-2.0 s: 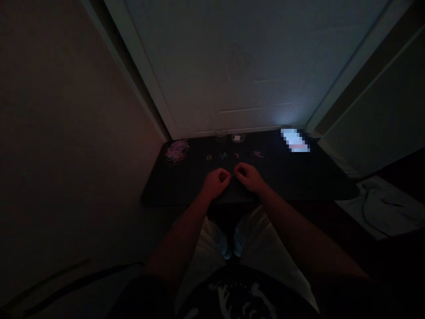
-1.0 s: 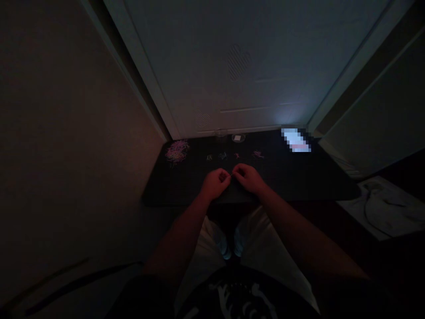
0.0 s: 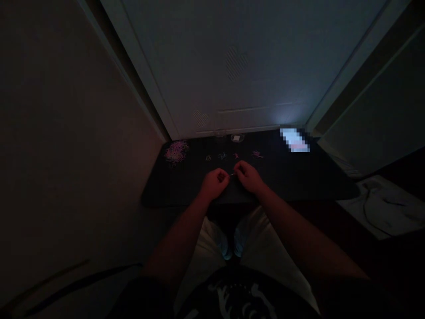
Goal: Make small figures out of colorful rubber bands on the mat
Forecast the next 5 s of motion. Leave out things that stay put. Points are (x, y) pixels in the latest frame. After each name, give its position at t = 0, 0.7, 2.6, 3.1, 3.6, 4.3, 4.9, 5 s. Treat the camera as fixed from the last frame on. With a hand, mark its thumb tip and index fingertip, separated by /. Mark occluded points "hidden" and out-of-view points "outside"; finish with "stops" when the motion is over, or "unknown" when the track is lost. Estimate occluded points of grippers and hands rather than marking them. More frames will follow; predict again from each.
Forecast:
small pale green rubber band: (232, 175) (208, 158) hidden hidden hidden hidden hidden hidden
small pink-purple rubber band: hidden hidden hidden hidden hidden (221, 167) (230, 175) (230, 176)
left hand: (229, 178)/(228, 178) (205, 158)/(204, 160) unknown

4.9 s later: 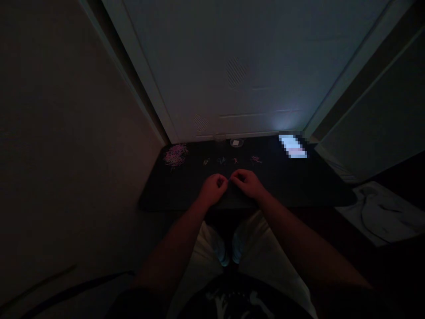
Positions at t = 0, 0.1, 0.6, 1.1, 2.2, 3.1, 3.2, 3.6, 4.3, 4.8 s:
small pink-purple rubber band: (229, 180) (229, 181) (230, 180) (230, 179) (230, 180) (229, 178) (230, 178) (230, 177) (234, 173) (256, 157)
right hand: (232, 179)/(231, 181) (232, 179)/(231, 180) (234, 179)/(233, 181) (234, 178)/(233, 181) (234, 179)/(234, 181) (235, 177)/(235, 179) (234, 178)/(234, 180) (235, 176)/(235, 179) (239, 171)/(239, 174) (262, 156)/(260, 158)

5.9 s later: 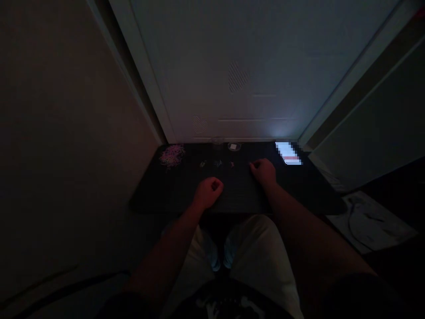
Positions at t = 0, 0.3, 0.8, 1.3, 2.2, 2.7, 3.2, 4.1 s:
small yellowish rubber band: hidden hidden hidden hidden hidden (170, 172) (207, 175) (225, 177)
left hand: (222, 186)/(222, 187) (222, 186)/(222, 187) (222, 186)/(222, 187) (222, 186)/(222, 188) (177, 176)/(170, 169) (169, 175)/(169, 174) (204, 178)/(199, 173) (223, 179)/(219, 174)
right hand: (250, 164)/(252, 166) (252, 164)/(253, 167) (254, 163)/(255, 164) (271, 160)/(265, 160) (257, 177)/(261, 185) (256, 177)/(260, 185) (234, 179)/(238, 181) (228, 178)/(228, 178)

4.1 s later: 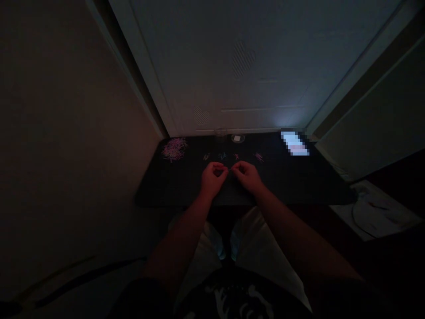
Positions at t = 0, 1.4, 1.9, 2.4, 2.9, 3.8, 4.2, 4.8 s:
left hand: (228, 172)/(223, 166) (228, 173)/(224, 167) (228, 173)/(224, 168) (228, 173)/(225, 169) (228, 174)/(225, 171) stops

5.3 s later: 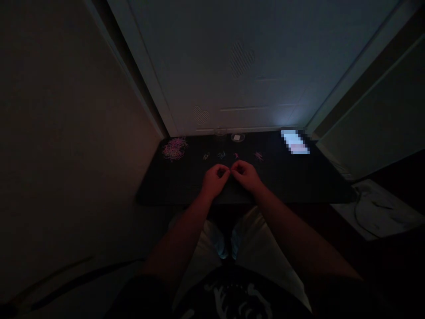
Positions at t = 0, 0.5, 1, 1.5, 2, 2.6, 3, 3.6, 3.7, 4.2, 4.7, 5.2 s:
small yellowish rubber band: (230, 169) (231, 170) (230, 169) (209, 158) (205, 156) hidden hidden hidden hidden hidden hidden hidden
small pink rubber band: hidden hidden hidden hidden hidden hidden (179, 164) (183, 166) (182, 167) (193, 166) (226, 170) (227, 169)
left hand: (229, 172)/(229, 171) (230, 174)/(229, 173) (228, 171)/(228, 173) (209, 161)/(208, 161) (203, 157)/(203, 157) (184, 167)/(175, 163) (180, 167)/(176, 163) (182, 167)/(179, 166) (182, 168)/(179, 166) (193, 167)/(193, 167) (224, 170)/(225, 169) (225, 171)/(225, 169)
right hand: (232, 172)/(233, 172) (232, 170)/(235, 171) (233, 170)/(234, 170) (233, 169)/(234, 170) (232, 169)/(234, 170) (231, 172)/(233, 173) (231, 171)/(233, 173) (231, 172)/(232, 173) (231, 172)/(232, 173) (226, 176)/(225, 175) (226, 175)/(227, 175) (228, 173)/(229, 175)

